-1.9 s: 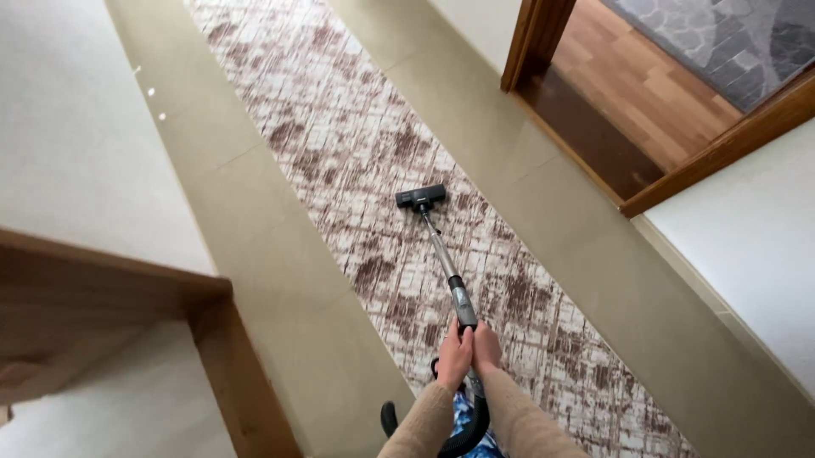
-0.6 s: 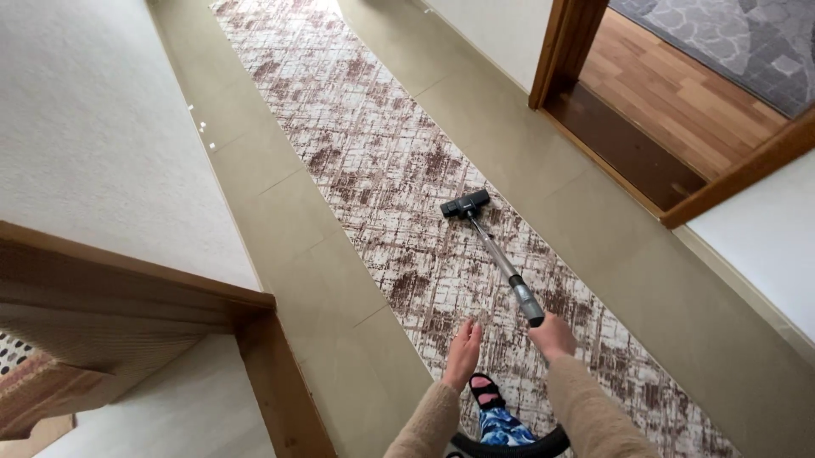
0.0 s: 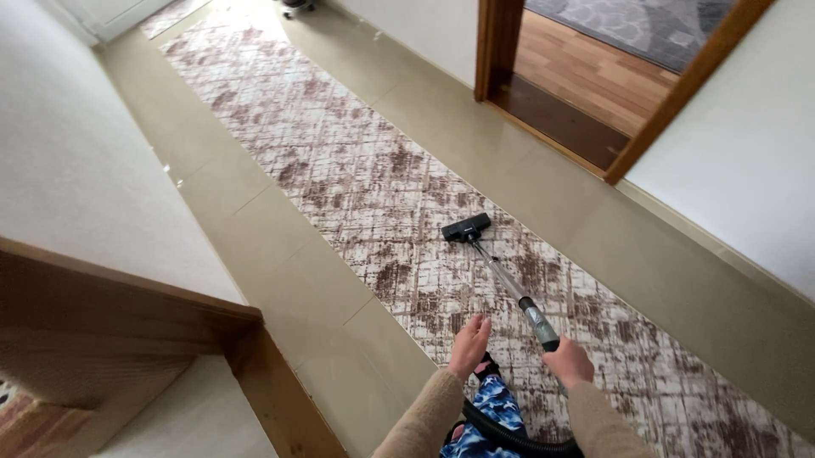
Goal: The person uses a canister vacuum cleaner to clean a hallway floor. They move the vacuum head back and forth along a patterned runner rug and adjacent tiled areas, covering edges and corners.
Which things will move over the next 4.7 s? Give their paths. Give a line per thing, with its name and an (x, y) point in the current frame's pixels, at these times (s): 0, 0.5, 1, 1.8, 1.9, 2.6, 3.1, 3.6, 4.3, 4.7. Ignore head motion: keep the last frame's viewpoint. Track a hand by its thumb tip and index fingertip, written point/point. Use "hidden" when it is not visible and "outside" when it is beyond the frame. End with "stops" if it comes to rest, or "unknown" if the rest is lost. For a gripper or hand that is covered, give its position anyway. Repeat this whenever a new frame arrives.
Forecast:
vacuum cleaner wand with black floor head and hose: (511, 284) (499, 298) (498, 292) (500, 233) (495, 225) (469, 151) (470, 139) (501, 164) (547, 204) (532, 204)
left hand: (489, 320)/(486, 316) (503, 334)/(503, 333) (527, 343)/(514, 340) (527, 272)/(519, 267) (523, 260)/(513, 256) (484, 209)/(480, 213) (490, 214)/(488, 220) (493, 214)/(492, 218) (500, 223)/(499, 226) (498, 226)/(499, 229)
right hand: (542, 356)/(550, 352) (525, 376)/(530, 374) (521, 362)/(522, 369) (522, 291)/(525, 296) (517, 272)/(521, 280) (485, 196)/(493, 196) (497, 173)/(500, 174) (533, 207)/(538, 207) (583, 255)/(590, 253) (560, 253)/(568, 249)

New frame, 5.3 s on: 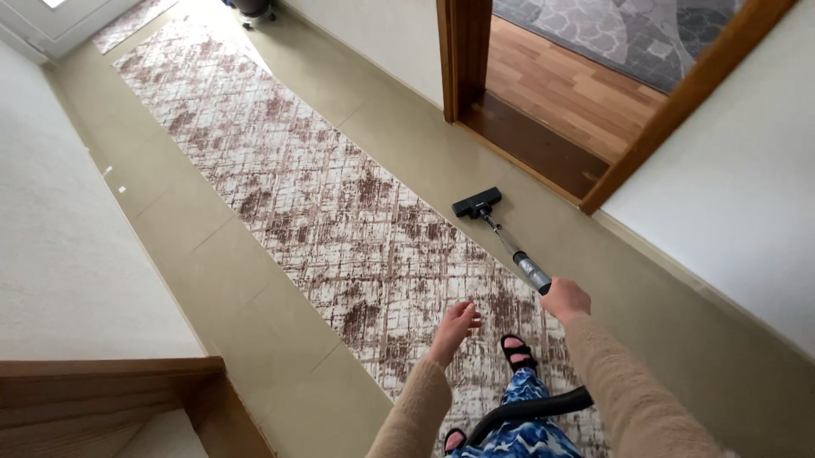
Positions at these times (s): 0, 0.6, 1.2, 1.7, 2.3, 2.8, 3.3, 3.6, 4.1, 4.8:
vacuum cleaner wand with black floor head and hose: (512, 248) (507, 175) (490, 154) (515, 165) (577, 218) (606, 254) (640, 279) (683, 297) (704, 333) (694, 397)
left hand: (474, 303)/(474, 302) (496, 246)/(495, 249) (505, 231)/(507, 232) (507, 237)/(510, 239) (534, 296)/(531, 295) (570, 336)/(564, 333) (634, 351)/(624, 346) (709, 365)/(692, 361) (779, 385)/(748, 386) outside/(708, 450)
right hand: (545, 295)/(554, 289) (539, 222)/(542, 220) (516, 199)/(521, 197) (556, 213)/(559, 210) (632, 275)/(633, 265) (663, 319)/(666, 307) (708, 345)/(707, 336) (767, 372)/(755, 358) (744, 412)/(743, 416) outside

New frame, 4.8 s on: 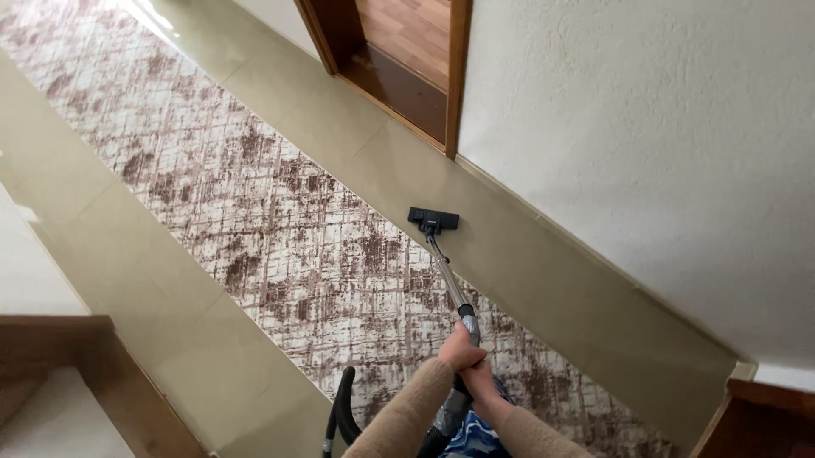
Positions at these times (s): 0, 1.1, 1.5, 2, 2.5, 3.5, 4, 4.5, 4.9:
vacuum cleaner wand with black floor head and hose: (457, 293) (423, 328) (446, 276) (457, 226) (459, 236) (433, 336) (438, 339) (470, 290) (500, 268)
left hand: (484, 354)/(464, 333) (423, 387)/(411, 365) (413, 348)/(412, 326) (414, 285)/(416, 267) (431, 315)/(426, 296) (380, 417)/(383, 398) (384, 429)/(390, 408) (429, 373)/(425, 352) (466, 350)/(462, 330)
right hand: (453, 363)/(454, 358) (394, 412)/(402, 411) (408, 321)/(416, 328) (422, 258)/(427, 268) (429, 264)/(435, 270) (401, 346)/(400, 356) (400, 363)/(402, 369) (428, 308)/(439, 315) (463, 289)/(468, 298)

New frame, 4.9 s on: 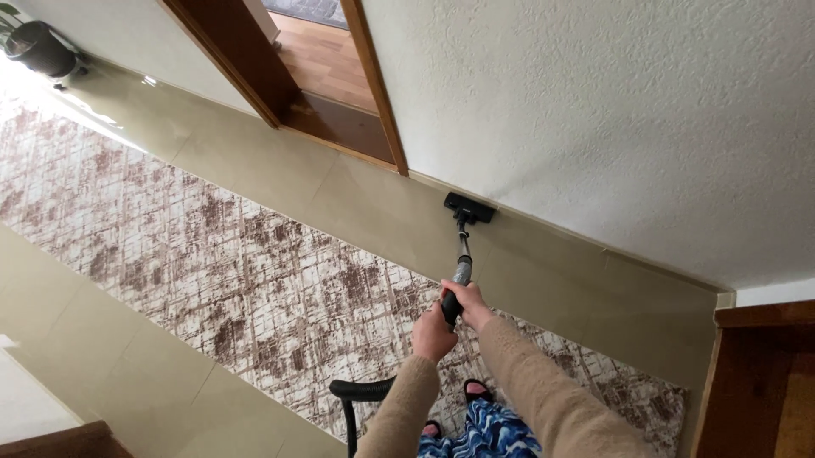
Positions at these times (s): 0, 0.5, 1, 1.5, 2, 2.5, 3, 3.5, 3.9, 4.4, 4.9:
vacuum cleaner wand with black floor head and hose: (465, 251) (467, 264) (464, 304) (448, 360) (451, 374) (478, 333) (520, 290) (532, 288) (528, 314) (519, 380) (511, 408)
left hand: (449, 336)/(442, 317) (453, 351)/(443, 335) (444, 397)/(435, 379) outside/(411, 435) outside/(409, 449) (454, 433)/(443, 405) (499, 384)/(490, 361) (519, 383)/(508, 362) (516, 416)/(506, 394) outside outside
right hand: (437, 280)/(445, 288) (439, 293)/(442, 303) (434, 332)/(441, 338) (418, 379)/(424, 383) (413, 396)/(418, 400) (444, 359)/(448, 367) (482, 320)/(486, 329) (495, 317)/(501, 327) (497, 346)/(504, 353) (481, 395)/(489, 401) (471, 420)/(482, 425)

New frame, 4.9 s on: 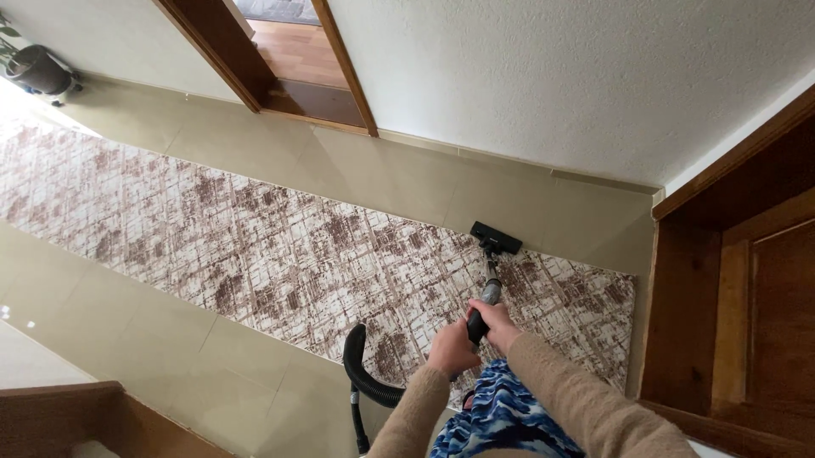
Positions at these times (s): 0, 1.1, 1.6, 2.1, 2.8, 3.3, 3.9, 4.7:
vacuum cleaner wand with black floor head and hose: (493, 276) (556, 209) (569, 183) (573, 203) (595, 282) (611, 302) (621, 268) (633, 217)
left hand: (481, 360)/(467, 338) (552, 290)/(537, 267) (578, 261)/(560, 244) (585, 285)/(566, 267) (610, 375)/(583, 350) (629, 401)/(598, 373) (631, 357)/(610, 334) (643, 302)/(623, 283)
right hand: (462, 299)/(473, 307) (530, 245)/(533, 257) (551, 219)/(555, 230) (552, 242)/(558, 250) (563, 312)/(566, 322) (578, 333)/(583, 345) (589, 301)/(592, 312) (605, 258)/(613, 268)

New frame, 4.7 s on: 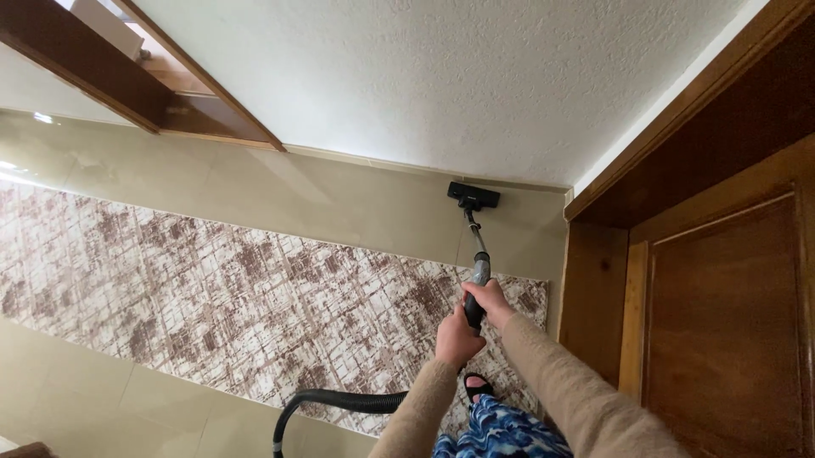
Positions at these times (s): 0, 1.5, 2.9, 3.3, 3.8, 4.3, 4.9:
vacuum cleaner wand with black floor head and hose: (480, 244) (511, 314) (543, 302) (557, 271) (558, 258) (562, 279) (544, 292)
left hand: (479, 339)/(465, 318) (520, 424)/(500, 393) (535, 412)/(521, 374) (575, 378)/(541, 335) (598, 357)/(568, 332) (568, 390)/(547, 354) (504, 385)/(496, 362)
right hand: (460, 286)/(469, 295) (492, 352)/(495, 365) (516, 336)/(534, 342) (532, 316)/(552, 315) (539, 309)/(557, 303) (530, 326)/(551, 324) (505, 324)/(508, 329)

